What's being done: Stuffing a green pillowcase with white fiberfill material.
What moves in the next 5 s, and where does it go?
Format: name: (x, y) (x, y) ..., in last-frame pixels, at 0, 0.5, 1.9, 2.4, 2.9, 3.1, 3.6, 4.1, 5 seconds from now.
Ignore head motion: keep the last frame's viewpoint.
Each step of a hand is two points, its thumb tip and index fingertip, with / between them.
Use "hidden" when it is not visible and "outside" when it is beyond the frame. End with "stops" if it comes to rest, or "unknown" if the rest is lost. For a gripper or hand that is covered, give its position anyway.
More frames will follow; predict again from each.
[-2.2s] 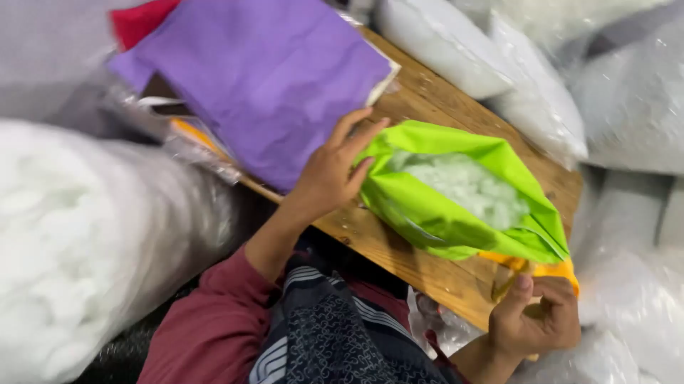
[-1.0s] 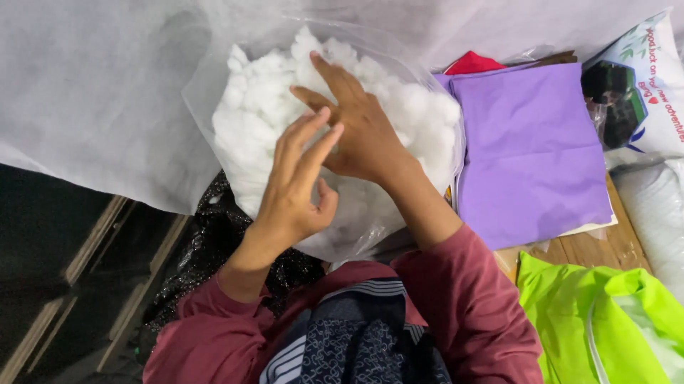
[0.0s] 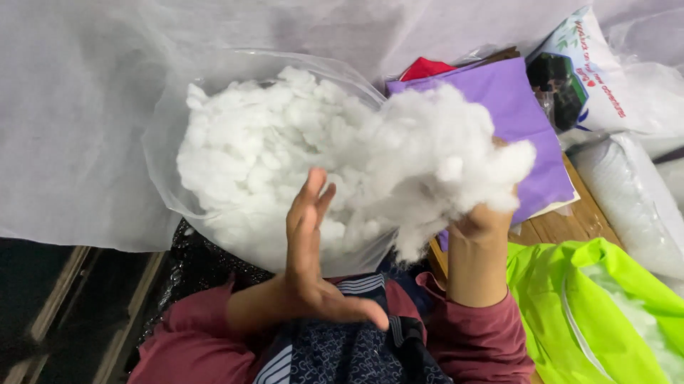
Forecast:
clump of white fiberfill: (444, 160) (557, 314) (679, 283) outside (662, 309) (629, 285) (634, 295) (667, 311) (652, 288)
left hand: (388, 329)/(305, 212) outside/(572, 311) outside (681, 311)/outside (651, 306)/outside (612, 274)/(642, 280) (609, 281)/(633, 274) (648, 348)/outside (629, 280)/(658, 276)
right hand: (410, 229)/(438, 225) (538, 338)/(543, 329) outside (674, 327)/outside (683, 333)/(675, 337) (665, 353)/(663, 344) (678, 339)/(681, 336) outside outside

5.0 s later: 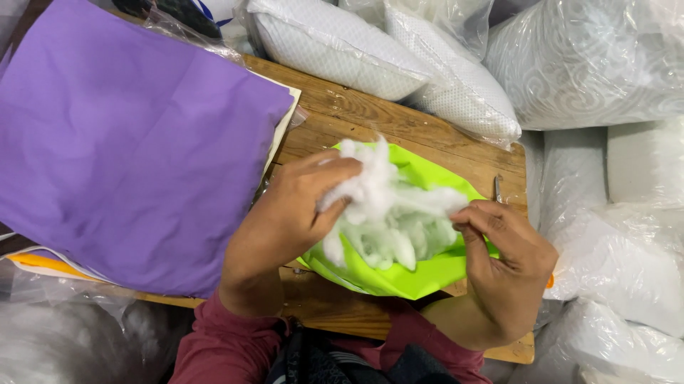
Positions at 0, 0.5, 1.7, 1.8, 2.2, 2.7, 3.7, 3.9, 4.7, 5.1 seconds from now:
clump of white fiberfill: (369, 187) (391, 204) (370, 184) (381, 188) (388, 192) (319, 153) (398, 189) (394, 189) (367, 175) (393, 194)
left hand: (345, 200)/(361, 170) (381, 225)/(398, 182) (365, 203)/(374, 169) (378, 207)/(386, 169) (377, 207)/(385, 181) (309, 172)/(305, 154) (391, 207)/(401, 182) (382, 206)/(393, 183) (377, 194)/(373, 166) (379, 213)/(390, 184)
right hand: (470, 213)/(456, 216) (409, 246)/(449, 204) (407, 251)/(424, 204) (429, 225)/(453, 196) (447, 222)/(432, 222) (483, 222)/(477, 222) (426, 208)/(421, 210) (433, 208)/(427, 214) (441, 204)/(447, 192) (419, 200)/(417, 206)

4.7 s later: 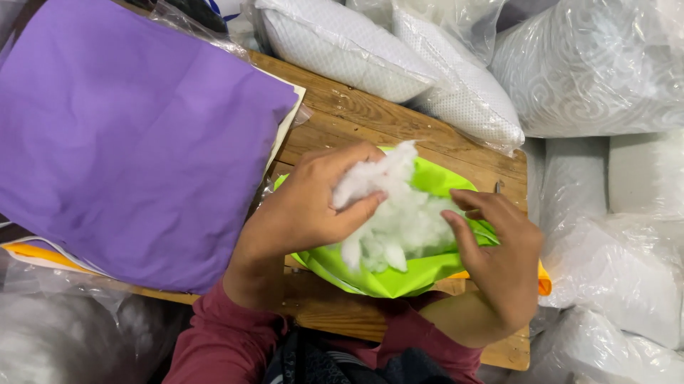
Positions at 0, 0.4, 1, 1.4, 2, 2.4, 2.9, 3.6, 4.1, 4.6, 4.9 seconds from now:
clump of white fiberfill: (374, 179) (399, 198) (347, 169) (359, 170) (359, 161) (364, 168) (360, 182) (366, 196) (386, 195) (375, 194) (343, 153)
left hand: (383, 198)/(380, 170) (384, 217)/(397, 189) (361, 182)/(352, 157) (351, 184)/(364, 151) (347, 178)/(364, 144) (345, 182)/(369, 150) (342, 202)/(373, 161) (345, 215)/(386, 178) (378, 212)/(404, 180) (385, 189)/(385, 185) (351, 147)/(353, 140)
right hand: (446, 210)/(452, 198) (424, 205)/(422, 211) (428, 234)/(444, 202) (368, 247)/(372, 225) (467, 196)/(465, 191) (387, 190)/(401, 186) (488, 214)/(484, 215) (565, 212)/(567, 244) (461, 232)/(486, 205) (463, 228)/(446, 221) (460, 227)/(447, 221)

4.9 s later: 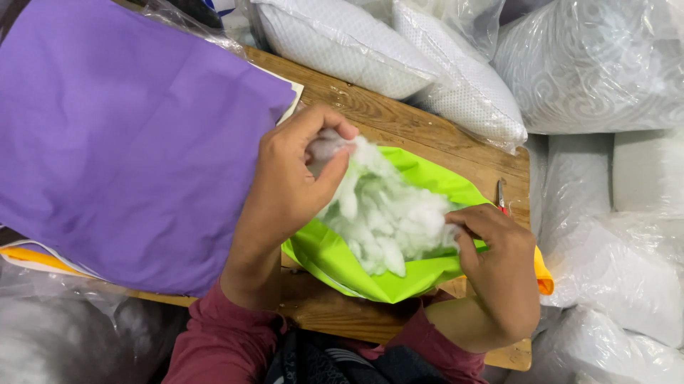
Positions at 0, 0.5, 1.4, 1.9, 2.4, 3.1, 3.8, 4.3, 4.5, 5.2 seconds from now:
clump of white fiberfill: (340, 155) (397, 206) (387, 201) (372, 207) (392, 204) (344, 163) (423, 211) (411, 194) (427, 211) (392, 203)
left hand: (348, 148)/(350, 141) (406, 218)/(411, 180) (374, 197)/(389, 187) (376, 235)/(397, 174) (377, 221)/(436, 171) (349, 148)/(368, 129) (423, 221)/(441, 195) (412, 176)/(421, 152) (394, 208)/(437, 180) (347, 203)/(398, 172)
right hand: (461, 228)/(447, 222) (427, 227)/(408, 206) (422, 215)/(418, 224) (377, 239)/(376, 229) (386, 249)/(414, 208) (401, 237)/(407, 230) (442, 215)/(436, 206) (404, 231)/(439, 194) (431, 216)/(440, 207) (444, 198)/(442, 196)

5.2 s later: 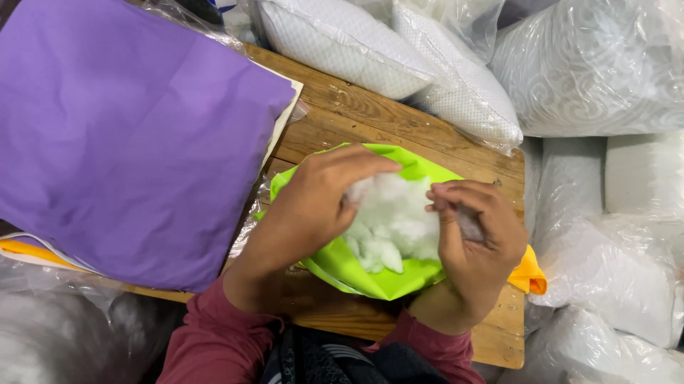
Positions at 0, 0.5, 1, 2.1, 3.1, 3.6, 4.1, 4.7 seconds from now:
lime green pillowcase: (379, 222) (379, 222) (379, 222) (396, 259) (385, 244) stops
left hand: (349, 198)/(400, 167) (362, 202)/(360, 206) (285, 197)/(276, 176) (240, 236)/(264, 233) (391, 259)/(399, 257) outside unknown
right hand: (444, 193)/(442, 191) (394, 240)/(384, 216) (554, 261)/(543, 244) (553, 288)/(555, 273) (406, 268)/(397, 251) (477, 324)/(473, 311) outside outside

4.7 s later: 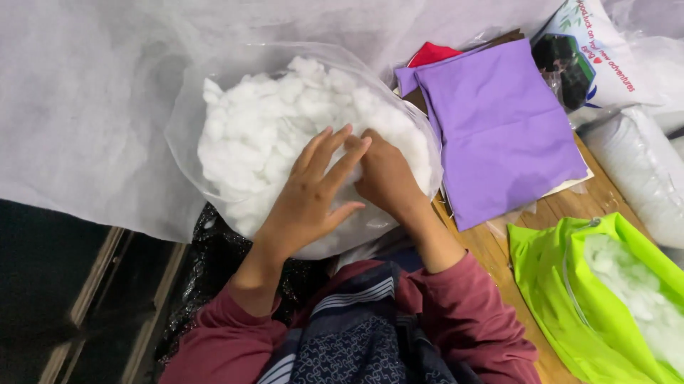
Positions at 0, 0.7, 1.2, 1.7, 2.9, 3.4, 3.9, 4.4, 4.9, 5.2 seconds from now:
clump of white fiberfill: (385, 139) (411, 131) (404, 150) (421, 133) (626, 223) (639, 284) (677, 249) (677, 248) (681, 275) (666, 248)
left hand: (365, 205)/(367, 143) (404, 191)/(381, 107) (386, 186)/(407, 117) (429, 181)/(356, 98) outside/(658, 170) (631, 281)/(633, 284) outside outside outside outside/(683, 231)
right hand: (369, 174)/(342, 139) (372, 183)/(391, 97) (380, 183)/(371, 155) (399, 155)/(403, 151) (620, 232)/(632, 237) (633, 306)/(654, 294) outside outside outside outside

